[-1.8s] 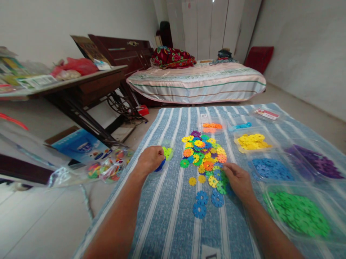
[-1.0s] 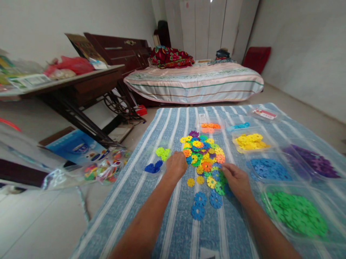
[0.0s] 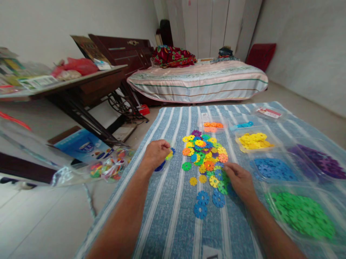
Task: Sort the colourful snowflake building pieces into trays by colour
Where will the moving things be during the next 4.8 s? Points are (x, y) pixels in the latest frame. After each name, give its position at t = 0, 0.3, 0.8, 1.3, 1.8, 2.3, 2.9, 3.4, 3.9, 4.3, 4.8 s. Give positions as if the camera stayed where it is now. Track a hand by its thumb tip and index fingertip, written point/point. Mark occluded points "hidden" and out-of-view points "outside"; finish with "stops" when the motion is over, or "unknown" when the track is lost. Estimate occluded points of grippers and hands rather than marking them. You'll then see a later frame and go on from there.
small yellow snowflake piece: (169, 155) (156, 159) (151, 166) (172, 154) (215, 138) (224, 147) hidden hidden hidden hidden hidden
dark blue snowflake piece: (173, 151) (160, 161) (160, 161) hidden hidden hidden hidden hidden hidden hidden hidden
left hand: (170, 151)/(171, 150) (156, 157)/(158, 157) (149, 161)/(152, 164) (171, 151)/(172, 154) (214, 147)/(217, 147) (221, 147)/(226, 146) (206, 144)/(208, 146) (188, 154)/(188, 150) (200, 156)/(196, 150) (206, 160)/(203, 151) (201, 148)/(195, 144)

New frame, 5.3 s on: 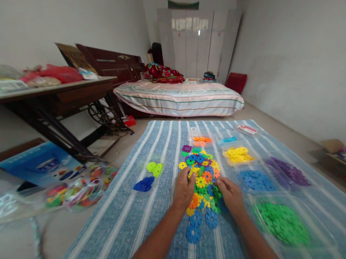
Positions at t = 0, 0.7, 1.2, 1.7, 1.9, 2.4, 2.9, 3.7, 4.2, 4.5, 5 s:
blue snowflake piece: hidden (225, 209) (228, 208) (225, 202) (236, 190) hidden hidden hidden hidden hidden hidden
right hand: (217, 181)/(214, 182) (220, 184)/(216, 187) (229, 214)/(225, 202) (230, 211)/(223, 204) (245, 197)/(240, 191) (226, 207)/(224, 199) (227, 206)/(225, 207) (229, 146)/(231, 153) (220, 194)/(219, 196) (214, 225)/(214, 216) (216, 224)/(211, 221)

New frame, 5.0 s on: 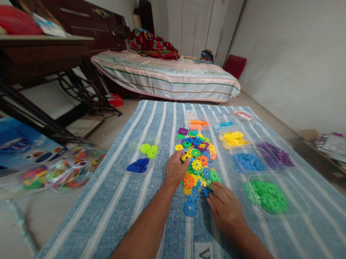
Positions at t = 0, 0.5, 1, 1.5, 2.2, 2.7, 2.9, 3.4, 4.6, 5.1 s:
blue snowflake piece: (206, 192) (258, 167) hidden hidden hidden hidden hidden hidden hidden hidden
small yellow snowflake piece: hidden (203, 181) (201, 181) (200, 181) (219, 138) hidden hidden hidden hidden hidden
orange snowflake piece: (189, 182) (189, 182) (189, 182) (189, 182) (189, 182) (187, 181) (190, 182) (199, 121) (198, 123) hidden
right hand: (211, 201)/(206, 198) (251, 163)/(250, 161) (200, 187)/(198, 181) (206, 186)/(203, 188) (213, 136)/(212, 137) (189, 181)/(186, 177) (192, 180)/(190, 183) (205, 121)/(204, 122) (216, 163)/(210, 163) (201, 181)/(199, 178)

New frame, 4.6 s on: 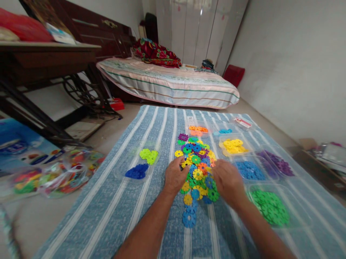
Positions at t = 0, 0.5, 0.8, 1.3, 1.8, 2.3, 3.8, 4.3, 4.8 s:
blue snowflake piece: (189, 218) (189, 218) (189, 218) (189, 218) (189, 218) (189, 218) (188, 217) (216, 193) (243, 169)
small turquoise snowflake piece: (195, 194) (195, 194) (196, 193) (201, 191) (226, 126) hidden hidden hidden hidden
right hand: (217, 171)/(211, 171) (202, 189)/(199, 185) (199, 195)/(197, 187) (203, 191)/(200, 191) (228, 123)/(228, 124) (194, 206)/(193, 200) (183, 222)/(187, 207) (205, 204)/(200, 205) (244, 175)/(242, 175)

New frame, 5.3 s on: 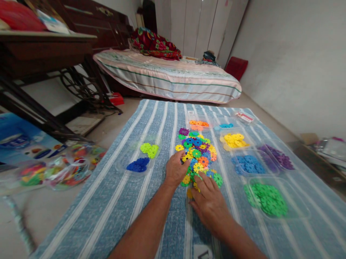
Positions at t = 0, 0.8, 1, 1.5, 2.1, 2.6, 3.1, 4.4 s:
small yellow snowflake piece: (190, 194) (229, 137) hidden hidden hidden hidden hidden hidden
right hand: (191, 198)/(190, 193) (232, 138)/(232, 143) (227, 142)/(227, 146) (198, 188)/(195, 181) (203, 187)/(200, 189) (218, 163)/(218, 164) (199, 177)/(197, 172) (217, 191)/(214, 195)

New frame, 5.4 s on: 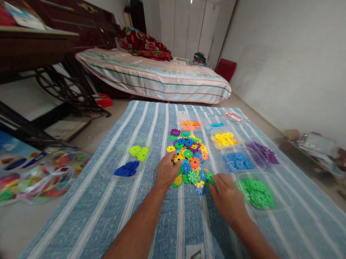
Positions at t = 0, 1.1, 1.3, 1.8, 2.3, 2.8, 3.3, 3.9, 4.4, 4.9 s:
small blue snowflake piece: (203, 175) (203, 175) (203, 175) (203, 176) (231, 163) hidden hidden hidden hidden hidden
lime green snowflake piece: hidden hidden hidden hidden (201, 177) (198, 177) (196, 170) (135, 147) (138, 149) (138, 149)
left hand: (180, 160)/(177, 153) (180, 160)/(178, 154) (179, 160)/(177, 153) (180, 160)/(176, 153) (180, 161)/(177, 153) (187, 168)/(190, 162) (192, 170)/(193, 174) (131, 145)/(133, 145) (134, 144)/(133, 144) (176, 160)/(177, 159)
right hand: (212, 183)/(210, 180) (231, 190)/(231, 186) (206, 183)/(205, 175) (208, 182)/(203, 179) (230, 165)/(229, 162) (201, 182)/(198, 181) (207, 178)/(205, 176) (191, 187)/(193, 178) (198, 183)/(193, 182) (232, 191)/(232, 187)

